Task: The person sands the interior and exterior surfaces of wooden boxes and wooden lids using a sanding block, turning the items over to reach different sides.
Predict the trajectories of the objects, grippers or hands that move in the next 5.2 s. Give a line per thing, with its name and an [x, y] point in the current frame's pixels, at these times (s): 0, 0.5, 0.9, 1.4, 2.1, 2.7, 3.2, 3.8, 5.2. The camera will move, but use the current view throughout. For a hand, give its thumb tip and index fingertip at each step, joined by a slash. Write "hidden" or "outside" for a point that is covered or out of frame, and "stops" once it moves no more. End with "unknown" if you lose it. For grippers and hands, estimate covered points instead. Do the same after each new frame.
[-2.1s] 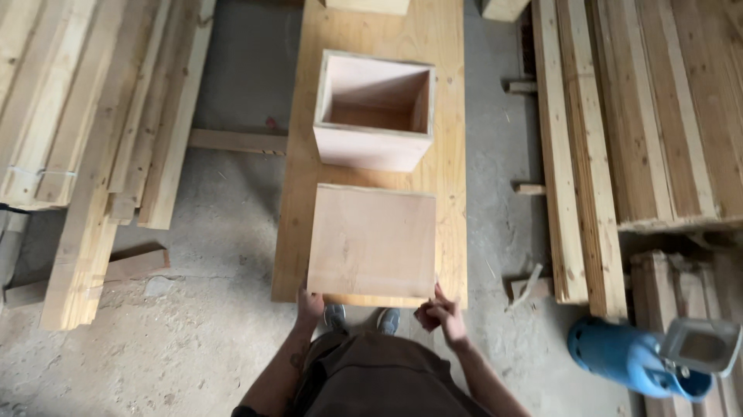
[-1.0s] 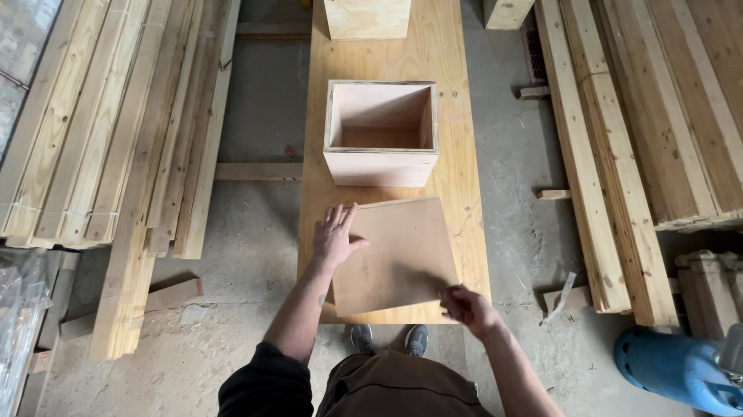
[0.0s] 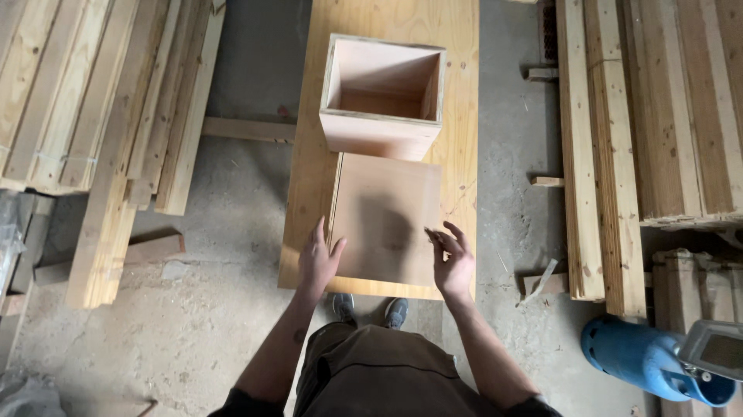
folded reddish sandpaper: [433, 237] [407, 240] [386, 188] [372, 171] [345, 160] [415, 204] [393, 249] [381, 217] [391, 183]
left hand: [341, 238]/[320, 219] [340, 228]/[329, 225] [333, 227]/[330, 226] [333, 226]/[332, 225] [326, 227]/[334, 241] [333, 225]/[329, 225] stops
right hand: [432, 238]/[431, 234] [408, 254]/[400, 247] [389, 199]/[383, 193] [378, 183]/[371, 177] [346, 171]/[340, 167] [421, 213]/[416, 208] [397, 259]/[389, 255] [380, 225]/[375, 222] [392, 195]/[385, 187]

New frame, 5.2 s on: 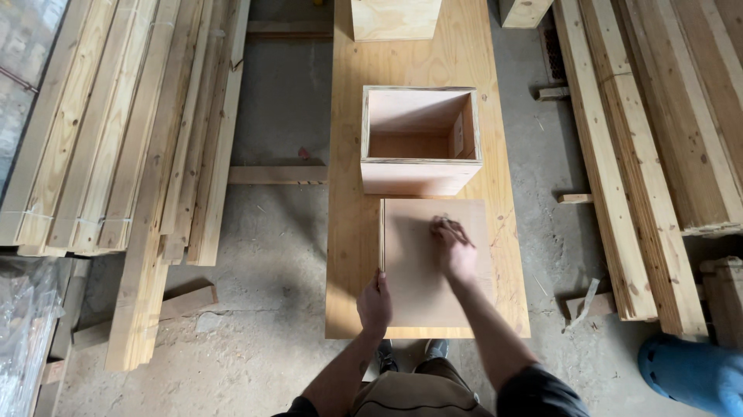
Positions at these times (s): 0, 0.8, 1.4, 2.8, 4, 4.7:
open-topped plywood box: [435, 263] [437, 266] [440, 271] [446, 271] [398, 267] [391, 268]
folded reddish sandpaper: [440, 226] [407, 278] [521, 308] [498, 300] [426, 317] [454, 301]
left hand: [384, 275]/[381, 272] [384, 274]/[387, 276] [446, 332]/[439, 287] [427, 310]/[403, 281] [416, 274]/[377, 242] [376, 283]/[358, 253]
right hand: [443, 239]/[434, 231] [413, 295]/[401, 288] [534, 313]/[526, 305] [511, 293]/[497, 286] [426, 307]/[419, 307] [458, 284]/[450, 286]

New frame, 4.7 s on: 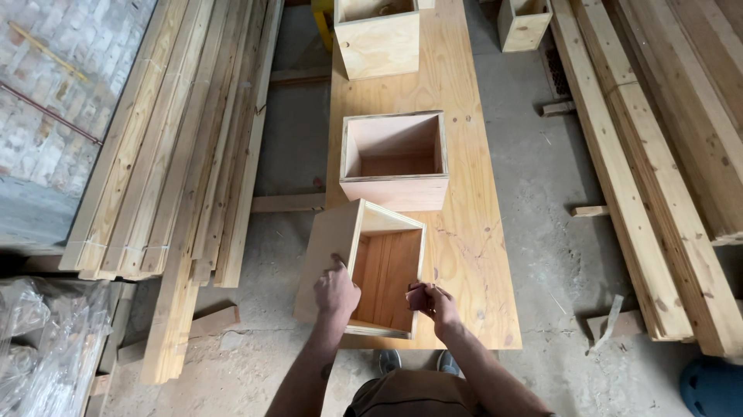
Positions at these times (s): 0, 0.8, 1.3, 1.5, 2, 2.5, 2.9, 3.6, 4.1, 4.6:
open-topped plywood box: [363, 269] [389, 269] [407, 273] [406, 268] [401, 268] stops
folded reddish sandpaper: [418, 298] [428, 299] [421, 283] [413, 299] [392, 284] [371, 273] [382, 222] [359, 247] [397, 231] [402, 255]
left hand: [349, 282]/[333, 256] [355, 289]/[333, 265] [361, 285]/[349, 285] [362, 284]/[356, 290] stops
right hand: [421, 281]/[415, 283] [431, 287]/[424, 284] [425, 295]/[422, 290] [411, 307]/[406, 305] [390, 291]/[386, 289] [377, 278]/[371, 275] [380, 231]/[378, 229] [365, 253]/[360, 251] [393, 233]/[389, 230] [396, 262]/[396, 260]

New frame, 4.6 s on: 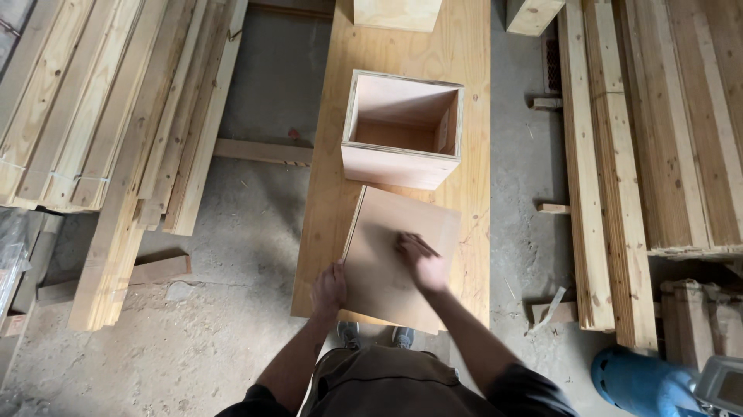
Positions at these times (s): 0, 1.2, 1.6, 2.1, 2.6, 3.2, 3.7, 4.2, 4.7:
open-topped plywood box: [397, 257] [399, 261] [398, 258] [379, 257] [373, 249] [392, 260] [380, 259] stops
folded reddish sandpaper: [406, 241] [446, 257] [505, 308] [506, 300] [478, 296] [480, 274] [428, 240] [428, 242] [423, 255]
left hand: [339, 259]/[342, 271] [361, 270]/[344, 250] [442, 302]/[468, 261] [392, 283]/[394, 244] [342, 266]/[339, 264] [348, 279]/[341, 276] [337, 278]/[331, 287] [337, 278]/[331, 281] [337, 273]/[330, 268]
right hand: [399, 248]/[399, 245] [449, 251]/[445, 245] [507, 312]/[504, 301] [504, 306]/[503, 286] [480, 304]/[479, 284] [478, 273]/[478, 269] [426, 250]/[427, 245] [424, 238]/[439, 245] [418, 247]/[432, 267]

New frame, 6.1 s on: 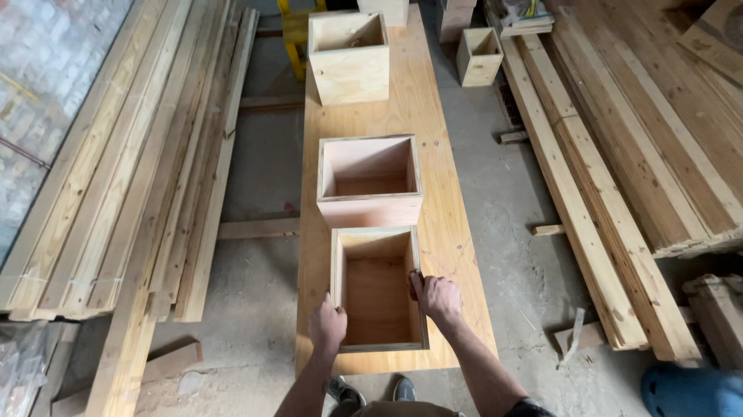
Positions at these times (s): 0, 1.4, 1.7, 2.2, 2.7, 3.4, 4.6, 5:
folded reddish sandpaper: [416, 284] [419, 281] [419, 287] [415, 279] [423, 324] [413, 268] [426, 337] [416, 245]
left hand: [336, 306]/[328, 291] [342, 309]/[334, 301] [342, 308]/[334, 298] [341, 310]/[335, 301] [341, 310]/[335, 298] [340, 309]/[336, 301] [337, 312]/[335, 311] [336, 311]/[328, 286]
right hand: [421, 283]/[416, 278] [415, 279]/[430, 294] [410, 279]/[432, 299] [409, 279]/[422, 280] [415, 318]/[433, 336] [402, 266]/[427, 276] [430, 330]/[436, 338] [416, 244]/[426, 249]

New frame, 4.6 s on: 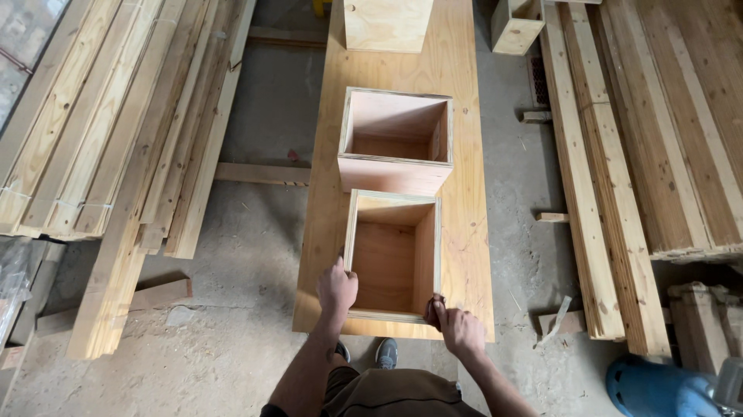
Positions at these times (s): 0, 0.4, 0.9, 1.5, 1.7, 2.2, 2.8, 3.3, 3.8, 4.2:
folded reddish sandpaper: [434, 310] [435, 217] [435, 310] [438, 283] [437, 285] [440, 231] [441, 299] [437, 210] [434, 303] [440, 229]
left hand: [347, 275]/[344, 273] [347, 274]/[340, 247] [347, 274]/[345, 266] [350, 274]/[345, 268] [351, 275]/[342, 265] [353, 273]/[345, 264] [351, 272]/[344, 265] [353, 274]/[344, 251] [351, 273]/[342, 260] [353, 274]/[344, 267]
right hand: [439, 305]/[444, 313] [436, 216]/[445, 222] [445, 315]/[436, 295] [441, 276]/[446, 290] [440, 277]/[445, 296] [438, 220]/[443, 243] [438, 288]/[443, 307] [431, 205]/[447, 218] [431, 293]/[442, 308] [440, 219]/[444, 236]

